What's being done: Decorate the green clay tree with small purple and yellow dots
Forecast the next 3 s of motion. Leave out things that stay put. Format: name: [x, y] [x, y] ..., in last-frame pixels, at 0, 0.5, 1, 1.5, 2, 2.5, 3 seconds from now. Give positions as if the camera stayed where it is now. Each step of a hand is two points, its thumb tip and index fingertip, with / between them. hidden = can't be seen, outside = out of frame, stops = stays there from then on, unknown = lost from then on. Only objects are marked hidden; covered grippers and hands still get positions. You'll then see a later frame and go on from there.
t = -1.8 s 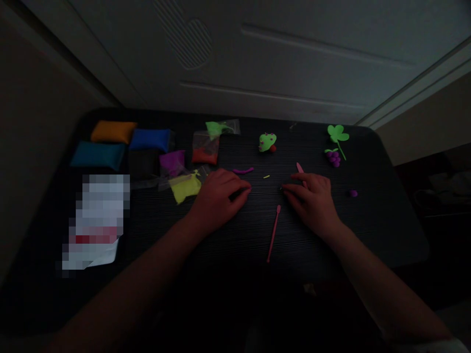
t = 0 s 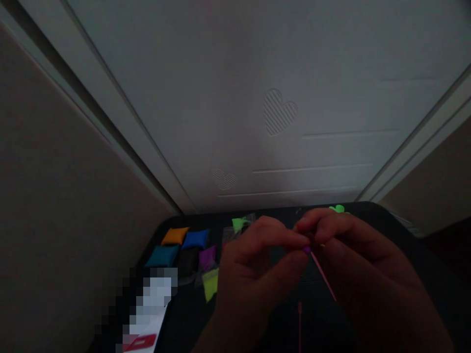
tiny purple clay dot: [308, 250] [296, 239] [293, 240] [297, 243] [297, 242] [292, 232] [260, 208]
tiny yellow clay sliver: [304, 260] [309, 241] [307, 241] [310, 244] [308, 244] [299, 231] [264, 206]
left hand: [304, 258]/[306, 244] [292, 247]/[297, 234] [292, 247]/[297, 231] [296, 250]/[299, 234] [296, 255]/[300, 237] [290, 238]/[293, 226] [261, 217]/[265, 212]
right hand: [324, 250]/[325, 245] [306, 242]/[303, 233] [301, 245]/[297, 236] [307, 244]/[302, 235] [304, 241]/[303, 236] [306, 239]/[297, 225] [319, 257]/[309, 249]

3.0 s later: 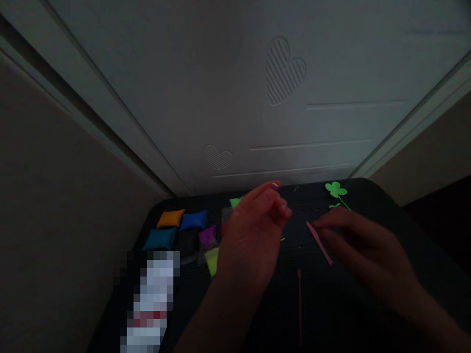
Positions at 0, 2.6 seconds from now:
thin pink sculpting stick: [300, 307] [340, 157]
tiny purple clay dot: [274, 186] [292, 214]
tiny yellow clay sliver: [275, 184] [295, 211]
left hand: [275, 196]/[280, 190] [291, 216]/[290, 210]
right hand: [334, 234]/[324, 227] [314, 221]/[339, 194]

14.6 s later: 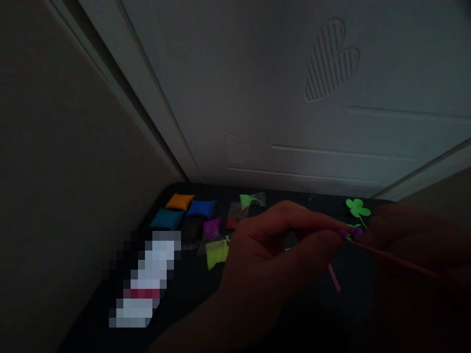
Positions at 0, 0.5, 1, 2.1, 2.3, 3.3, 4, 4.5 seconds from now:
thin pink sculpting stick: hidden hidden hidden [426, 251] [428, 260] hidden [282, 271] [282, 271]
tiny purple clay dot: [343, 235] [335, 233] [325, 220] [316, 213] [321, 215] [233, 166] [275, 192] [303, 206]
tiny yellow clay sliver: [348, 237] [340, 234] [329, 220] [319, 212] [323, 214] [233, 165] [276, 190] [303, 205]
left hand: [336, 235]/[356, 234] [332, 237]/[342, 229] [321, 225]/[325, 212] [314, 214]/[315, 205] [317, 219]/[319, 209] [231, 170]/[233, 168] [272, 196]/[276, 188] [294, 209]/[294, 200]

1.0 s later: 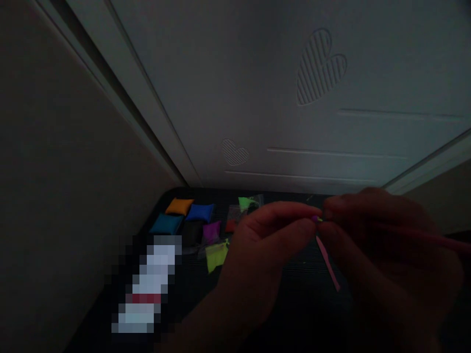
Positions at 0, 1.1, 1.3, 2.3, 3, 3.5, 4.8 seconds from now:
thin pink sculpting stick: hidden [410, 246] [412, 254] hidden [281, 271] stops
tiny purple clay dot: [316, 220] [307, 213] [312, 215] [229, 171] [270, 194] [297, 207] [297, 207]
tiny yellow clay sliver: [319, 220] [310, 212] [314, 214] [229, 170] [270, 193] [296, 206] [297, 206]
left hand: [312, 225]/[315, 213] [306, 215]/[307, 206] [308, 219]/[310, 210] [228, 175]/[229, 173] [267, 199]/[270, 191] [288, 210]/[288, 202] [290, 206]/[293, 203]

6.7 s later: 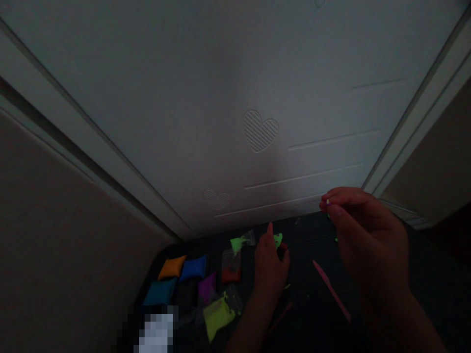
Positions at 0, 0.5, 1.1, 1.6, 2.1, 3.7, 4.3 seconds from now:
green clay tree with dots: [277, 241] [266, 241] [279, 276] [285, 275] hidden [266, 259] [264, 257]
tiny purple clay dot: [327, 202] [315, 210] [308, 254] [305, 255] [310, 255] [306, 254] [293, 255]
tiny yellow clay sliver: [327, 201] [315, 209] [307, 253] [304, 255] [309, 254] [305, 254] [292, 255]
left hand: [284, 249]/[271, 225] [277, 256]/[243, 231] [285, 281]/[272, 265] [292, 298]/[277, 258] unknown
right hand: [330, 209]/[331, 203] [318, 218]/[318, 212] [310, 259]/[311, 256] [310, 263]/[307, 258] [315, 263]/[311, 258] [310, 266]/[306, 257] [301, 271]/[296, 257]

